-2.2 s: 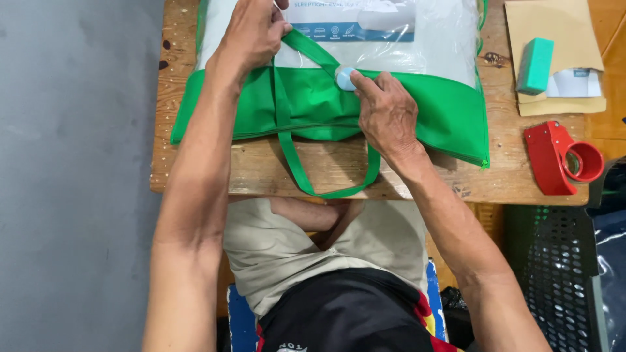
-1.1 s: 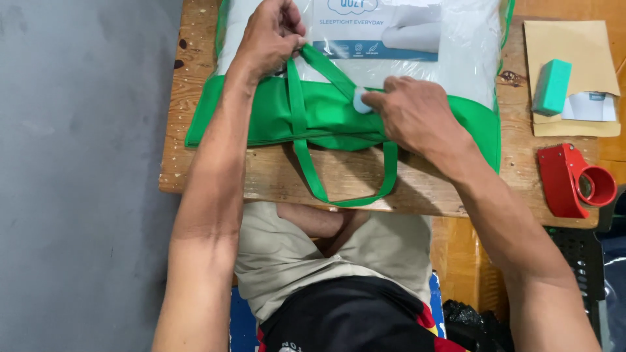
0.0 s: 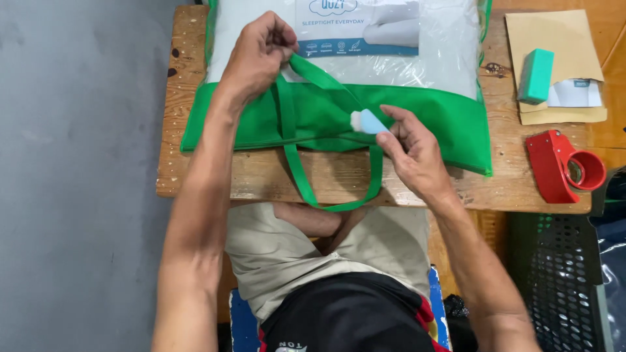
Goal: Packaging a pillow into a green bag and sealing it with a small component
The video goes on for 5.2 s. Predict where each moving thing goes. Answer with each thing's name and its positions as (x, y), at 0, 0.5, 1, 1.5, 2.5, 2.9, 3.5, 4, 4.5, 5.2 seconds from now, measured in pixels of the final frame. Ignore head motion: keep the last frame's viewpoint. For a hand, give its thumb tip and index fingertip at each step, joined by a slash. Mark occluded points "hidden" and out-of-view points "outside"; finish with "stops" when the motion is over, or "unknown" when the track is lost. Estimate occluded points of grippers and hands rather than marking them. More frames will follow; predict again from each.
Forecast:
pillow in a green and clear carry bag: (340, 61) (354, 53) (357, 46) (361, 45) (357, 51) (358, 55) (359, 57) (358, 53) (360, 53) (372, 53)
small light blue brush: (374, 124) (390, 75) (443, 50) (388, 76) (329, 111) (323, 122) (313, 137) (373, 78) (414, 57) (367, 190)
left hand: (286, 52)/(292, 43) (340, 90)/(356, 70) (390, 54)/(414, 46) outside/(420, 46) outside/(414, 43) (393, 19)/(412, 40) (390, 12)/(410, 42) (389, 13)/(412, 42) outside/(418, 44) (421, 94)/(401, 79)
right hand: (380, 134)/(383, 108) (393, 73)/(391, 73) (438, 57)/(443, 63) (393, 88)/(395, 92) (338, 130)/(337, 126) (311, 139)/(314, 141) (313, 139)/(319, 144) (378, 91)/(378, 98) (414, 66)/(424, 68) (377, 195)/(374, 191)

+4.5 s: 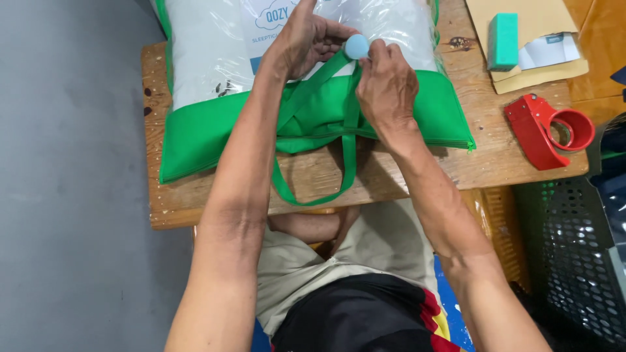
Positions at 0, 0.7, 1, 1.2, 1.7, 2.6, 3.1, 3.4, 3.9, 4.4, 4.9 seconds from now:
pillow in a green and clear carry bag: (305, 59) (306, 58) (306, 59) (304, 57) (308, 60) (337, 107) (334, 110) (334, 110) (330, 108) (327, 111) (319, 109)
small light blue brush: (360, 51) (343, 190) (494, 131) (480, 128) (376, 188) (347, 206) (358, 185) (328, 210) (328, 201) (345, 182) (373, 166)
left hand: outside/(362, 37) (365, 88)/(342, 77) (334, 238)/(339, 233) (341, 236)/(334, 225) (293, 115)/(257, 116) (317, 207)/(317, 214) (309, 207)/(311, 213) (303, 210)/(305, 213) (304, 204)/(308, 199) (304, 201)/(307, 195) (310, 195)/(323, 191)
right hand: (363, 59)/(373, 60) (353, 194)/(351, 190) (486, 136)/(496, 137) (463, 125)/(466, 133) (354, 195)/(366, 200) (341, 213)/(346, 200) (354, 190)/(359, 179) (329, 219)/(335, 208) (330, 210)/(335, 198) (342, 187)/(347, 179) (371, 170)/(376, 164)

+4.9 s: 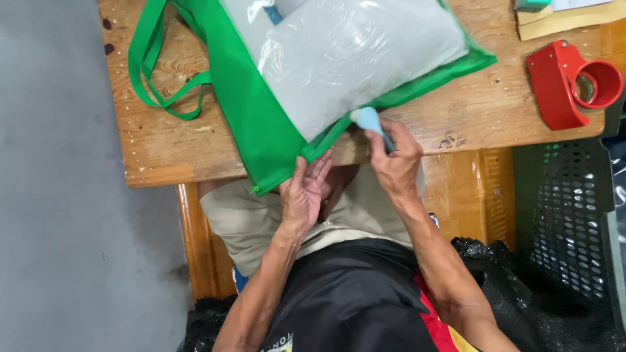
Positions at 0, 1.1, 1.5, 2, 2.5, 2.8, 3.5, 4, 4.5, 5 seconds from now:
pillow in a green and clear carry bag: (313, 57) (308, 55) (301, 52) (304, 53) (297, 53) (295, 51) (293, 50) (290, 46) (293, 40) (299, 38)
small light blue brush: (373, 126) (369, 128) (378, 128) (387, 129) (366, 141) (392, 134) (377, 142) (368, 148) (411, 140) (417, 158)
left hand: (302, 158)/(317, 153) (307, 147)/(326, 141) (289, 152)/(305, 150) (314, 142)/(335, 135) (310, 145)/(332, 140) (319, 143)/(341, 138) (346, 137)/(360, 130) (346, 142)/(361, 137) (393, 124)/(414, 122) (396, 124)/(414, 125)
right hand: (370, 130)/(376, 124) (371, 137)/(374, 128) (379, 136)/(381, 123) (388, 136)/(391, 124) (367, 148)/(369, 135) (394, 143)/(398, 127) (377, 150)/(383, 134) (369, 158)/(374, 144) (409, 149)/(415, 136) (416, 166)/(424, 150)

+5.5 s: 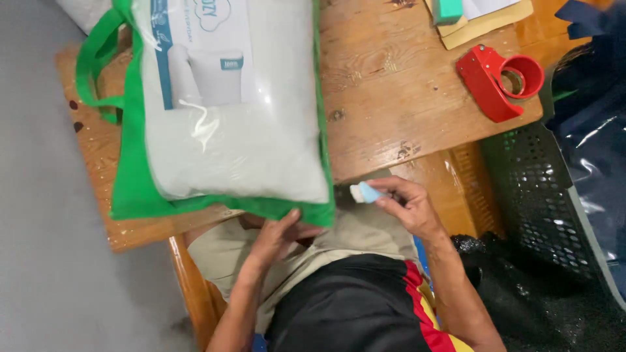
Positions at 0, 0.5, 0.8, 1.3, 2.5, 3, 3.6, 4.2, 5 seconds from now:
pillow in a green and clear carry bag: (225, 93) (252, 107) (261, 90) (277, 82) (278, 75) (275, 75) (272, 83) (263, 92) (263, 92)
small light blue brush: (370, 194) (433, 158) (333, 181) (321, 164) (269, 190) (281, 172) (275, 177) stops
left hand: (298, 220)/(301, 205) (168, 211)/(155, 193) (242, 151)/(179, 133) (254, 182)/(259, 182) (252, 207)/(256, 207) (257, 202)/(261, 205) (250, 193)/(256, 189) (243, 199)/(251, 189) (257, 184)/(272, 180)
right hand: (377, 200)/(371, 181) (398, 171)/(414, 146) (312, 197)/(334, 166) (304, 179)/(321, 154) (278, 198)/(271, 186) (288, 180)/(282, 169) (281, 186)/(276, 171) (284, 183)/(279, 177) (286, 185)/(281, 176)

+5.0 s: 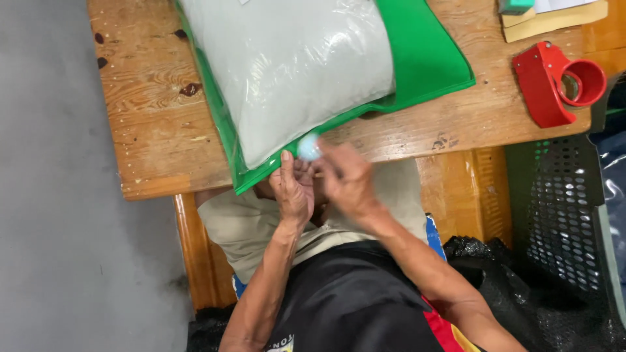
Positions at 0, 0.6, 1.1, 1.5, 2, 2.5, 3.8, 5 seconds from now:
pillow in a green and clear carry bag: (308, 57) (300, 52) (295, 53) (291, 53) (289, 51) (282, 47) (289, 32) (288, 27)
small light blue brush: (312, 151) (314, 147) (310, 154) (359, 135) (358, 138) (399, 130) (457, 134) (431, 136)
left hand: (285, 154)/(301, 152) (302, 136)/(320, 138) (293, 151)/(308, 148) (318, 127)/(336, 121) (319, 134)/(338, 130) (353, 121)/(370, 122) (393, 120)/(416, 125) (400, 130)/(414, 123)
right hand: (318, 159)/(314, 149) (319, 159)/(318, 144) (316, 164)/(313, 152) (362, 143)/(363, 131) (359, 146)/(362, 136) (399, 137)/(401, 124) (453, 139)/(462, 126) (433, 146)/(439, 133)

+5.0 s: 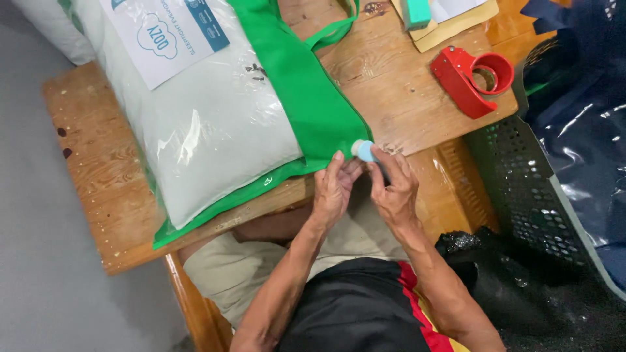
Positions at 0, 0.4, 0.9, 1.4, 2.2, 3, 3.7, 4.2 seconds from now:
pillow in a green and clear carry bag: (215, 90) (221, 83) (218, 74) (278, 70) (151, 126) (208, 146) (216, 154) (214, 157)
small light blue brush: (368, 154) (391, 139) (328, 173) (378, 164) (149, 317) (361, 202) (396, 43) (391, 52)
teal sponge block: (416, 13) (416, 13) (416, 13) (416, 13) (416, 13) (416, 13) (416, 13) outside
left hand: (341, 153)/(352, 144) (278, 198)/(271, 203) (191, 180)/(142, 162) (246, 187)/(217, 165) (254, 197)/(273, 179) (19, 209)/outside (96, 233)/(9, 236) (202, 164)/(156, 112)
right hand: (372, 162)/(374, 149) (375, 143)/(385, 136) (319, 129)/(332, 123) (342, 146)/(376, 139) (141, 289)/(171, 293) (376, 189)/(371, 198) (381, 50)/(391, 54) (396, 13)/outside

